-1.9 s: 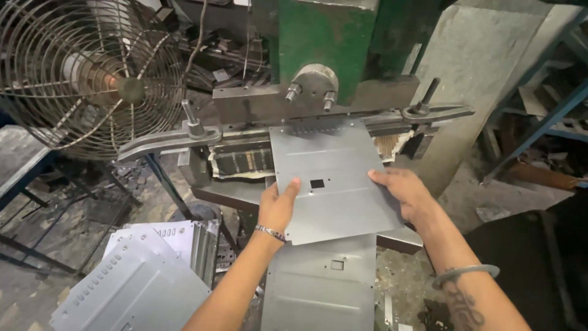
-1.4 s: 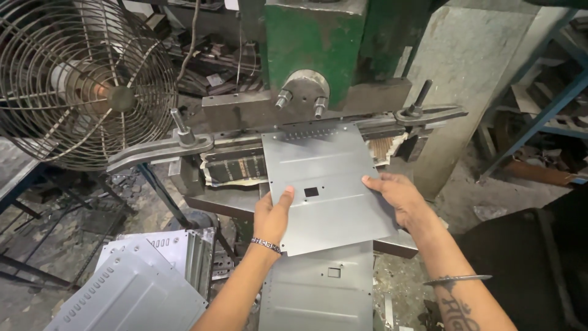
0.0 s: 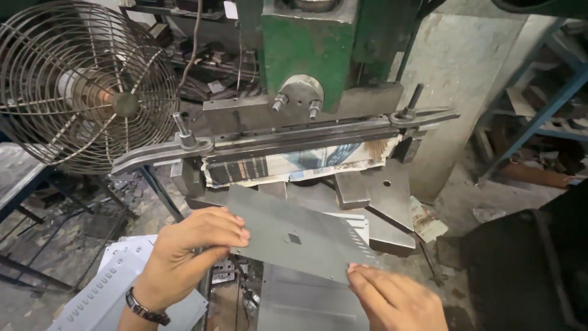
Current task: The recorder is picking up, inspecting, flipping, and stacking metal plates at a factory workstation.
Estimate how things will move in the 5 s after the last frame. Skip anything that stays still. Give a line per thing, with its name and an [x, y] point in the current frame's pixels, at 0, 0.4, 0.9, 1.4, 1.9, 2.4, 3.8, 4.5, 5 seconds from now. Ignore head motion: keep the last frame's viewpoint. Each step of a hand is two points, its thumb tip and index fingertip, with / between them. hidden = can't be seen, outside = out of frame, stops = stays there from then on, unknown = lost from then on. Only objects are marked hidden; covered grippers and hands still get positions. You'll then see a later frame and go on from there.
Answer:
grey vented metal plate: [301, 239] [296, 233] [314, 205] [320, 186] [321, 189] [323, 212] [321, 285] [318, 282] [324, 280]
grey vented metal plate: [115, 302] [115, 302] [115, 302] [115, 302] [115, 302] [115, 302] [115, 302] [115, 302] [99, 314]
left hand: [228, 253]/[238, 248] [237, 244]/[201, 204] [274, 218]/[282, 212] [283, 195]/[289, 191] [283, 196]/[288, 193] [283, 227]/[278, 211] [277, 290]/[266, 281] [272, 285]/[273, 280] unknown
right hand: [356, 283]/[358, 272] [366, 269]/[351, 255] [366, 209]/[359, 207] [362, 185]/[360, 188] [362, 185]/[358, 188] [374, 226]/[374, 226] [346, 297]/[369, 279] [343, 295]/[366, 280] [349, 294]/[361, 281]

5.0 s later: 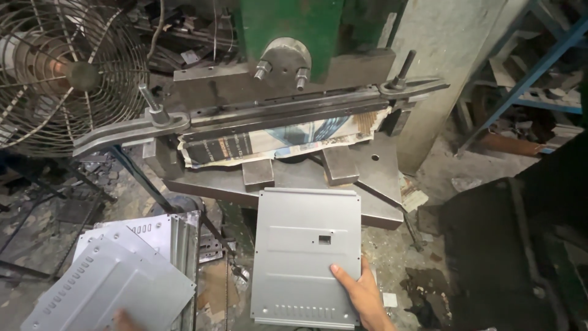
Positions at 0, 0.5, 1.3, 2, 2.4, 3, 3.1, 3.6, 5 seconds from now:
grey vented metal plate: [75, 306] [64, 310] [300, 159] [300, 159] [225, 260] [281, 198] [285, 173] [295, 158] [293, 258]
right hand: [334, 267]/[345, 253] [365, 238]/[390, 230] [351, 151]/[348, 159] [356, 154]/[351, 160] [321, 268]/[327, 247] [347, 188]/[342, 189] [350, 166]/[345, 172] [346, 148]/[344, 154] [333, 251]/[354, 233]

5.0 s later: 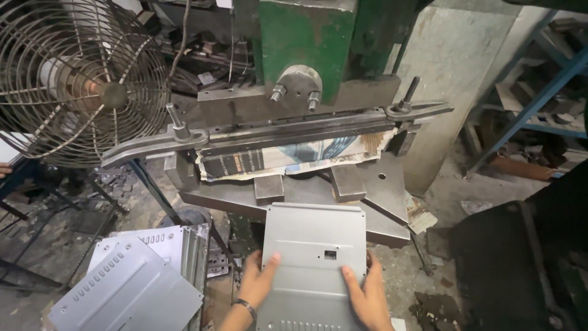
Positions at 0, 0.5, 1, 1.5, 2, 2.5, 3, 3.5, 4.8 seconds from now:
grey vented metal plate: [127, 296] [150, 281] [165, 272] [319, 179] [323, 181] [297, 227] [281, 270] [319, 179] [307, 286]
right hand: [347, 268]/[368, 251] [420, 287]/[438, 276] [357, 247]/[353, 240] [361, 171]/[360, 175] [359, 170]/[359, 176] [343, 284]/[347, 289] [329, 285]/[327, 274] [361, 173]/[355, 179] [341, 296]/[363, 256]

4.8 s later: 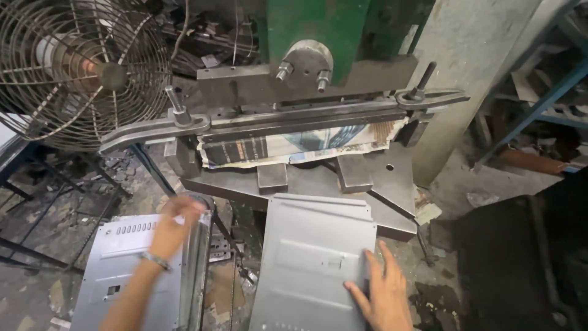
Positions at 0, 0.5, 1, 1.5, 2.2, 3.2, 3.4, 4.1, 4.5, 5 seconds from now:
grey vented metal plate: [129, 271] [134, 288] [186, 255] [315, 171] [327, 167] [333, 165] [331, 165] [265, 242] [276, 244] [322, 165]
left hand: [196, 212]/[190, 204] [103, 305]/[83, 310] unknown
right hand: [348, 286]/[372, 246] [353, 283]/[380, 250] [351, 272]/[374, 239] [356, 158]/[354, 164] [365, 153]/[363, 159] [369, 154]/[368, 160] [369, 154]/[368, 161] [328, 299]/[340, 293] [343, 230]/[342, 233] [375, 166]/[370, 173]

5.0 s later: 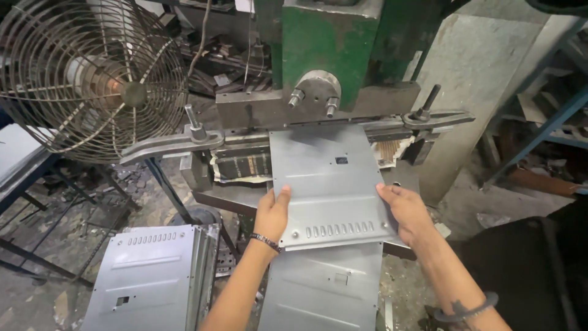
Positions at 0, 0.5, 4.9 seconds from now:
grey vented metal plate: [329, 186] [335, 181] [324, 283]
right hand: [381, 186]/[375, 193] [384, 180]/[378, 185] [354, 254]/[346, 248]

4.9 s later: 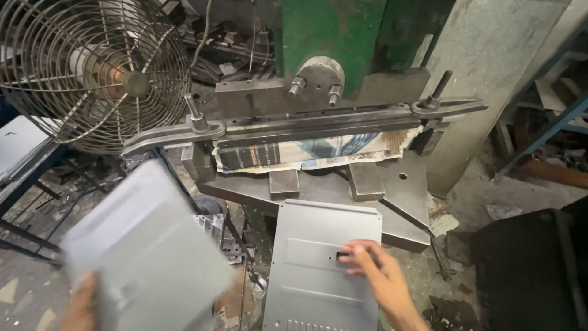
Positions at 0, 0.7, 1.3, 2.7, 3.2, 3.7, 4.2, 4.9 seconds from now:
grey vented metal plate: hidden [343, 186] [340, 180] [284, 203] [316, 219] [335, 203] [337, 178] [339, 178]
right hand: [363, 248]/[354, 242] [383, 176]/[381, 182] [380, 167]/[382, 174] [388, 254]/[408, 217] [382, 254]/[371, 236] [390, 200]/[380, 205] [384, 171]/[379, 178] [390, 171]/[384, 175]

